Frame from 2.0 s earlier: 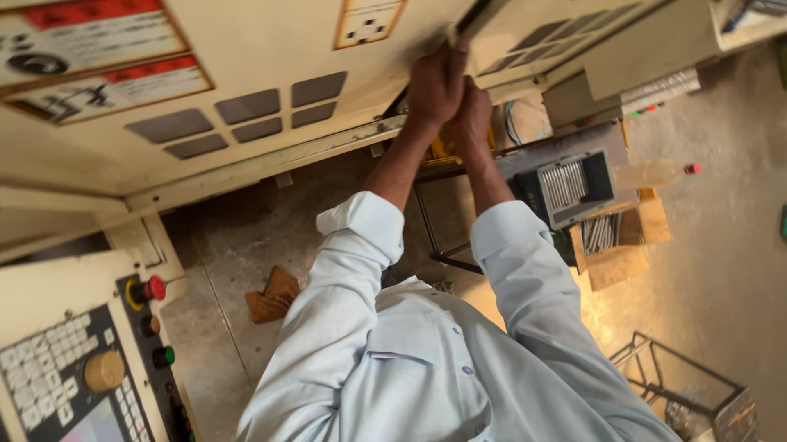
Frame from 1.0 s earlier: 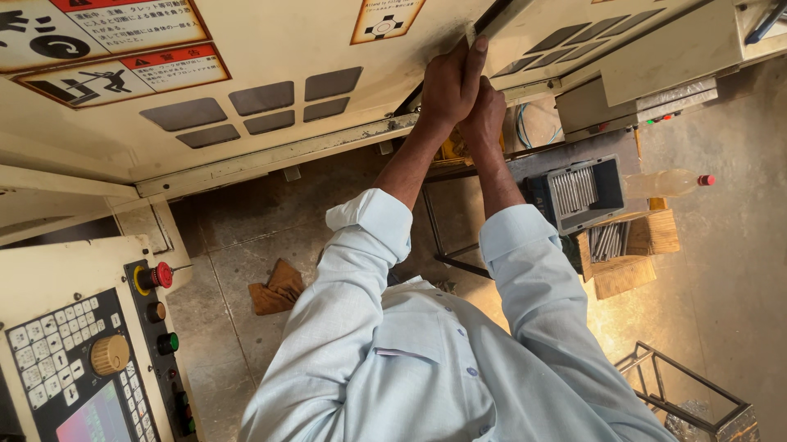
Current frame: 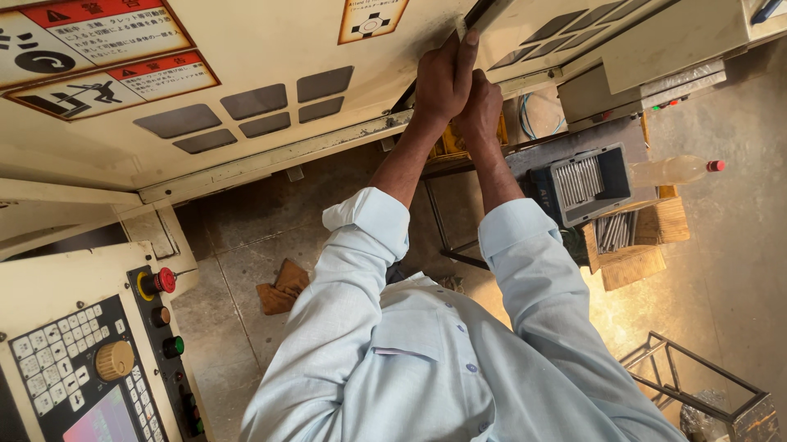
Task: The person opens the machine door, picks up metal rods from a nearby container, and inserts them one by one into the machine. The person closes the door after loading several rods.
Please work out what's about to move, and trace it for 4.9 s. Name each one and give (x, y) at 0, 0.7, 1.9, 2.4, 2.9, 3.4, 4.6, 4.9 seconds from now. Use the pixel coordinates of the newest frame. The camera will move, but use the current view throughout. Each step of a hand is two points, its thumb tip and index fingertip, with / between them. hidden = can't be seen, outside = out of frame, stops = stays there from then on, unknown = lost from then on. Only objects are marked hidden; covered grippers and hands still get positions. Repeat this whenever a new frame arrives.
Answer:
cream sliding machine door with warning labels: (252, 66) (254, 65) (241, 62) stops
right hand: (449, 78)/(465, 84) (449, 81)/(464, 86) (439, 81)/(454, 85) (441, 82)/(456, 86) (442, 78)/(457, 82) (443, 77)/(458, 81) (437, 88)/(454, 86) (436, 89)/(454, 85)

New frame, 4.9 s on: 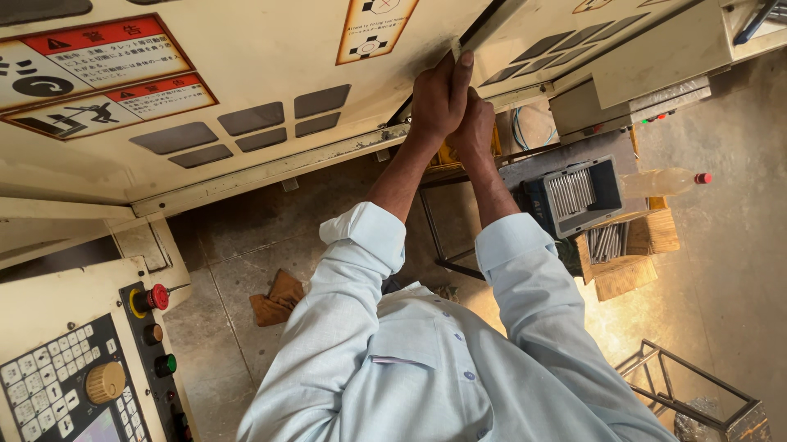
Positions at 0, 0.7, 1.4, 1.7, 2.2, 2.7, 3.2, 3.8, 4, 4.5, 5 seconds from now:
cream sliding machine door with warning labels: (246, 79) (246, 78) (246, 79) (248, 79) (247, 78) (247, 75) (247, 75) (240, 72) (240, 59) (215, 36) (221, 59)
cream sliding machine door with windows: (562, 31) (560, 32) (560, 29) (561, 29) (562, 27) (562, 29) (561, 33) (555, 30) (565, 18) outside (558, 4)
left hand: (468, 57)/(469, 67) (468, 60)/(467, 73) (467, 59)/(467, 71) (466, 59)/(468, 70) (466, 58)/(469, 66) (467, 58)/(469, 66) (468, 59)/(469, 71) (458, 57)/(459, 73) (460, 48)/(456, 73) (429, 23)/(424, 58) (392, 14)/(395, 57)
right hand: (439, 104)/(456, 99) (437, 106)/(456, 100) (438, 102)/(456, 100) (440, 101)/(457, 101) (440, 101)/(458, 101) (440, 103)/(458, 101) (439, 104)/(457, 102) (438, 97)/(452, 99) (448, 86)/(454, 92) (426, 67)/(435, 74) (399, 78)/(409, 82)

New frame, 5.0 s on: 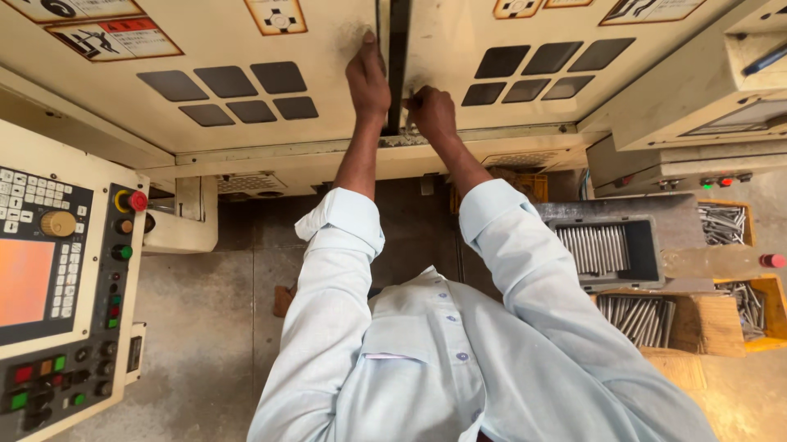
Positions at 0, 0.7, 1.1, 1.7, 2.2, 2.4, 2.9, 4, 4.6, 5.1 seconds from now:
cream sliding machine door with warning labels: (228, 47) (220, 55) (218, 53) (219, 51) (219, 51) (218, 51) (217, 53) (187, 79) (139, 77) (85, 79)
cream sliding machine door with windows: (553, 37) (550, 41) (553, 37) (539, 34) (539, 32) (539, 33) (535, 34) (527, 36) (463, 38) (463, 38)
left hand: (366, 29)/(377, 67) (355, 34)/(367, 72) (354, 29)/(365, 70) (357, 27)/(368, 70) (355, 26)/(368, 69) (358, 29)/(370, 70) (357, 30)/(369, 71) (297, 33)/(315, 72) (207, 59)/(233, 92) (167, 96)/(197, 124)
right hand: (398, 94)/(410, 100) (384, 103)/(403, 114) (385, 100)/(405, 112) (376, 98)/(387, 99) (379, 98)/(386, 99) (378, 99)/(387, 101) (378, 100)/(385, 101) (371, 102)/(389, 108) (280, 129)/(287, 131) (229, 25)/(231, 37)

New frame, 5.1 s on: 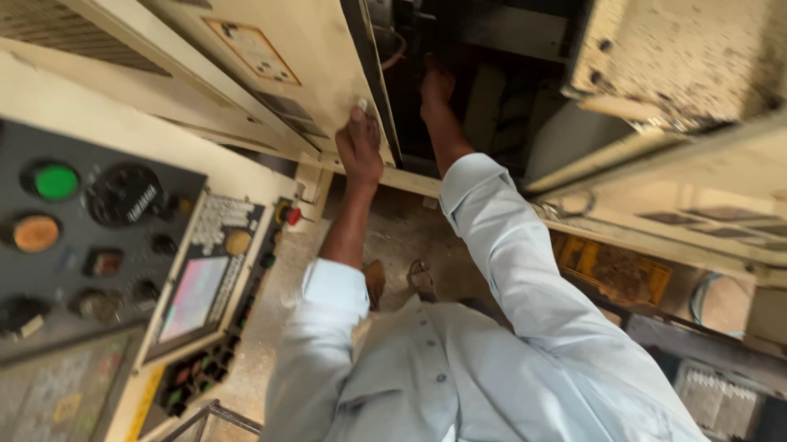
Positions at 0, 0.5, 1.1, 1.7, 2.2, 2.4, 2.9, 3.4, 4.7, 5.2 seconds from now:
cream sliding machine door with warning labels: (283, 68) (262, 66) (294, 74) (320, 120) stops
machined shiny metal rod: hidden hidden hidden (530, 218) (642, 323) (680, 358) (688, 382) (708, 365) (673, 355) (706, 386)
small metal gauge: hidden hidden hidden hidden hidden hidden hidden (727, 433) (691, 382) (734, 405)
left hand: (353, 111)/(366, 139) (340, 125)/(349, 153) (355, 114)/(365, 143) (481, 206)/(482, 190) (650, 333)/(653, 327) (678, 362)/(691, 358) (687, 389)/(705, 384) (709, 373)/(714, 364) (683, 366)/(688, 358) (710, 393)/(701, 382)
right hand: (427, 35)/(420, 43) outside (445, 62)/(456, 51) (503, 221)/(520, 223) (599, 316)/(618, 307) (635, 339)/(656, 335) (653, 359)/(697, 365) (649, 350)/(665, 343) (695, 374)/(677, 357) (743, 381)/(710, 381)

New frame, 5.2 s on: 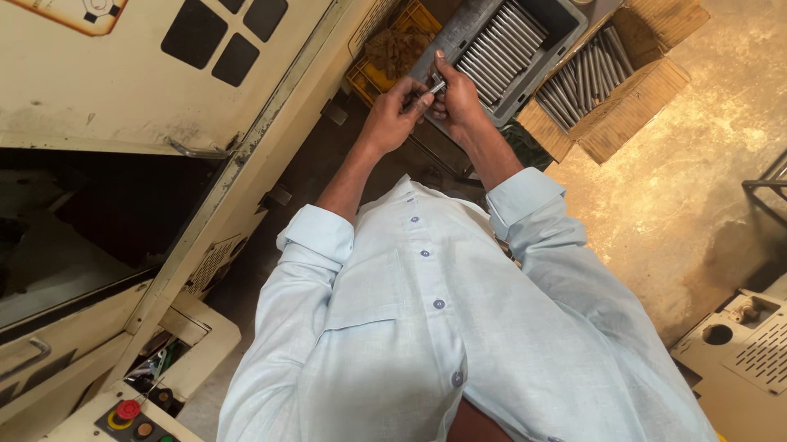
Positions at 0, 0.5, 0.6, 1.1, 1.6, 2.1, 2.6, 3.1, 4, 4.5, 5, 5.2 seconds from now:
cream sliding machine door with warning labels: (55, 350) (55, 350) (55, 350) (55, 350) (55, 350) (55, 350) (55, 350) (55, 350) (55, 350) (55, 350) (13, 350) (4, 353)
machined shiny metal rod: (428, 93) (418, 110) (419, 117) (441, 62) (518, 23) (522, 39) hidden hidden hidden hidden hidden hidden
dull steel rod: hidden hidden hidden hidden hidden hidden (607, 42) (590, 73) (238, 205) (111, 235) (0, 189) outside
small metal gauge: (439, 86) (430, 102) (429, 107) (456, 106) hidden hidden hidden hidden hidden hidden hidden hidden
left hand: (432, 96)/(426, 94) (429, 102)/(428, 106) (427, 103)/(430, 115) (462, 45)/(458, 42) outside (534, 25)/(529, 20) (534, 43)/(530, 28) (473, 85)/(474, 81) (231, 229)/(211, 214) (106, 266)/(71, 256) outside outside
right hand: (441, 52)/(434, 81) (425, 72)/(416, 96) (423, 75)/(418, 102) (443, 95)/(436, 112) (476, 141)/(466, 144) (542, 142)/(534, 138) (600, 18)/(615, 7) (619, 52)/(645, 55) (257, 158)/(250, 149) (114, 195)/(110, 195) outside outside

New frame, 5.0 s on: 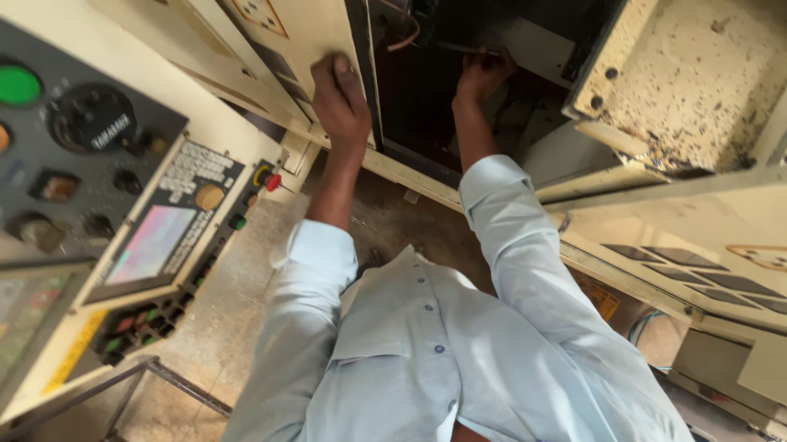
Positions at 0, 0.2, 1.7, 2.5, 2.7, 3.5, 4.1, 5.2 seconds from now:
cream sliding machine door with warning labels: (295, 49) (286, 39) (322, 37) (327, 38) (325, 40) (314, 35) (310, 46) (452, 63)
cream sliding machine door with windows: (695, 233) (695, 233) (695, 233) (695, 233) (695, 233) (695, 233) (726, 229) (700, 220)
dull steel rod: (465, 49) (456, 16) hidden hidden hidden hidden hidden hidden
left hand: (343, 60)/(337, 47) (348, 73)/(342, 65) (353, 74)/(342, 63) (356, 74)/(350, 73) (355, 74)/(349, 73) (351, 70)/(342, 60) (362, 71)/(366, 76) (562, 143)/(549, 137)
right hand: (491, 31)/(511, 25) outside (427, 8)/outside (429, 6)/outside (429, 14)/outside (412, 157)/(411, 139) (557, 213)/(560, 226) (543, 197)/(568, 186)

